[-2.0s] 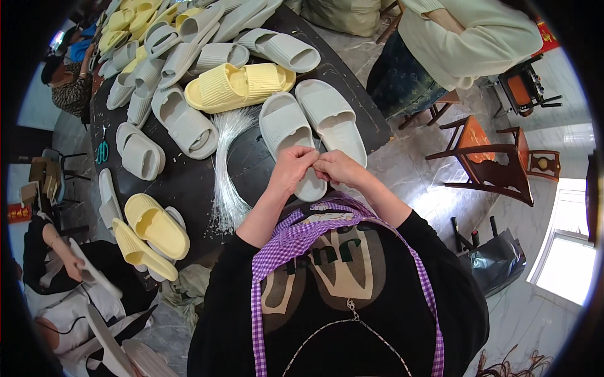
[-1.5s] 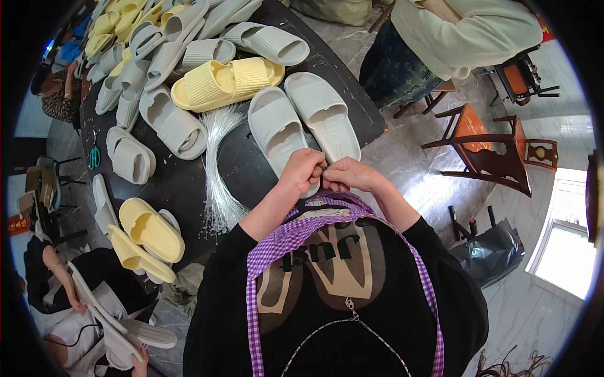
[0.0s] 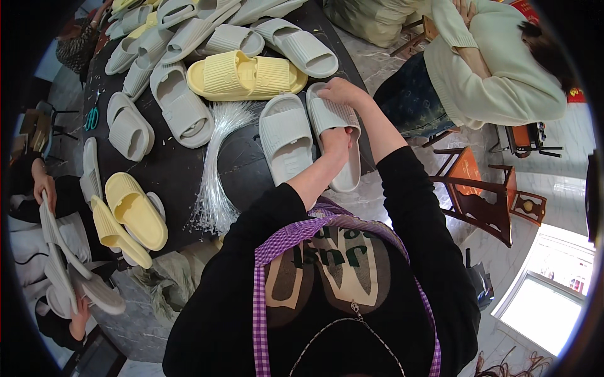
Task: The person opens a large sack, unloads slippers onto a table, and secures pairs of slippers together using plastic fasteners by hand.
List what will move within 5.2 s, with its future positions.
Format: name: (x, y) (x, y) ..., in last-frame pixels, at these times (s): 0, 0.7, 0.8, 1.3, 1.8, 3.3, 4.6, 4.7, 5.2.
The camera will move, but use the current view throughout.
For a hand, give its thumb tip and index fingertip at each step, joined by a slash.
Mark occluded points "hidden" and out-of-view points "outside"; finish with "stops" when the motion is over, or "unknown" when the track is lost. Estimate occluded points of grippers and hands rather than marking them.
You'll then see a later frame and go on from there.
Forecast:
grey slipper: (334, 132) (329, 131) (330, 130) (331, 134) (332, 137) (331, 147) (335, 158) stops
clear plastic fastener: hidden hidden hidden (332, 124) (328, 125) (320, 146) hidden hidden hidden
left hand: (342, 124)/(345, 125) (339, 125)/(343, 127) (339, 129)/(343, 131) (326, 141)/(330, 135) (317, 141)/(319, 132) (310, 156)/(314, 154) (301, 138)/(299, 137) (304, 140)/(302, 141) (305, 135)/(302, 135)
right hand: (319, 94)/(324, 95) (317, 92)/(318, 94) (320, 88)/(320, 90) (330, 85)/(332, 87) (334, 89)/(335, 89) (333, 101)/(334, 101) (301, 110)/(301, 113) stops

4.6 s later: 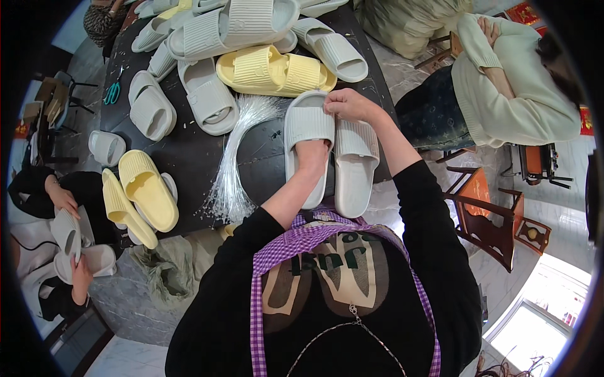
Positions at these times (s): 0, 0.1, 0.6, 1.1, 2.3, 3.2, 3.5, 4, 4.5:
grey slipper: (308, 141) (309, 144) (311, 144) (311, 142) (308, 156) stops
clear plastic fastener: hidden hidden hidden hidden (321, 100) (336, 109) stops
left hand: (324, 138)/(323, 137) (327, 141)/(325, 141) (328, 136)/(326, 135) (326, 147)/(330, 149) (307, 94)/(308, 90) (332, 111)/(330, 110) stops
right hand: (328, 111)/(327, 113) (329, 112)/(329, 116) (327, 114)/(326, 117) (330, 109)/(329, 111) (337, 108)/(334, 109) (345, 108)/(340, 107) (343, 112)/(340, 110) stops

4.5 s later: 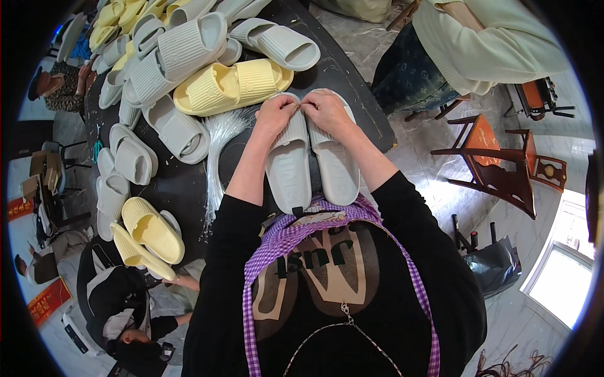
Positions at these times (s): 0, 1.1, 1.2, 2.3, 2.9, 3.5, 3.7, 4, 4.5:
grey slipper: (288, 156) (289, 151) (282, 152) (130, 225) (136, 245) stops
grey slipper: (334, 151) (336, 145) (334, 143) (166, 181) (149, 203) stops
grey slipper: (128, 145) (128, 145) (128, 145) (128, 145) (128, 145) (123, 144) (100, 145) (72, 124) (187, 156)
grey slipper: (140, 164) (140, 164) (140, 164) (140, 164) (140, 164) (148, 149) (130, 148) (122, 123) (256, 158)
left hand: (294, 106)/(295, 107) (287, 110)/(284, 100) (262, 133)/(254, 120) (146, 249)/(136, 237) (150, 264)/(142, 263) (162, 264)/(154, 264) (160, 266)/(152, 266) (148, 278)/(139, 279) (176, 179)/(180, 169)
right hand: (305, 105)/(306, 104) (332, 99)/(330, 91) (356, 105)/(355, 98) (189, 181)/(181, 159) (175, 157)/(169, 148) (158, 139)/(161, 136) (143, 133)/(143, 132) (143, 105)/(140, 102) (278, 139)/(270, 132)

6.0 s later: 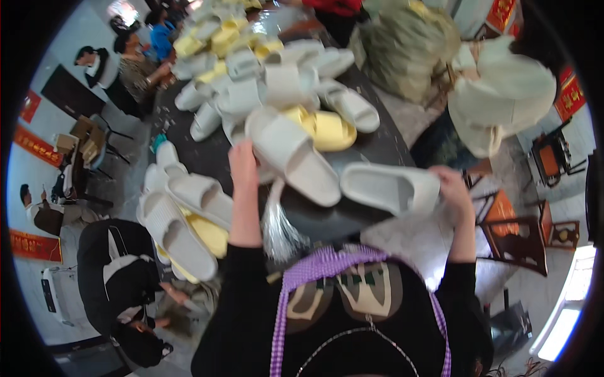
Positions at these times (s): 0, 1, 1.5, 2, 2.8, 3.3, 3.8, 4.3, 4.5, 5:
grey slipper: (291, 156) (333, 191) stops
grey slipper: (392, 188) (375, 189) (371, 190) (375, 183) stops
clear plastic fastener: hidden hidden hidden (301, 201) (351, 212) (361, 235) (364, 201) (383, 183) (385, 172) hidden
left hand: (249, 140)/(257, 146) (268, 191)/(264, 187) (267, 186)/(265, 186) (297, 204)/(296, 203) (345, 213)/(350, 211) (359, 232)/(359, 238) (361, 203)/(364, 208) (362, 195)/(364, 196) (364, 193)/(365, 194) (365, 190)/(368, 190)
right hand: (432, 180)/(429, 175) (385, 154)/(381, 150) (361, 167)/(356, 163) (305, 189)/(303, 194) (361, 200)/(356, 205) (368, 225)/(364, 233) (365, 195)/(364, 203) (393, 181)/(392, 185) (398, 157)/(398, 157) (378, 151)/(382, 150)

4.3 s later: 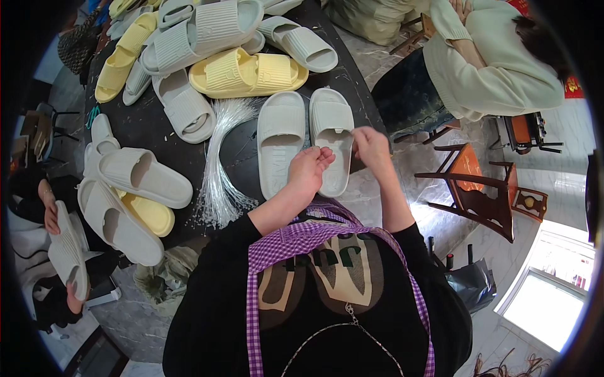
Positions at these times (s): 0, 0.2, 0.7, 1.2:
clear plastic fastener: (343, 134) (345, 122) hidden hidden
right hand: (354, 132)/(353, 137) (362, 105)/(362, 105) (338, 97)/(342, 95) (328, 97)/(329, 96)

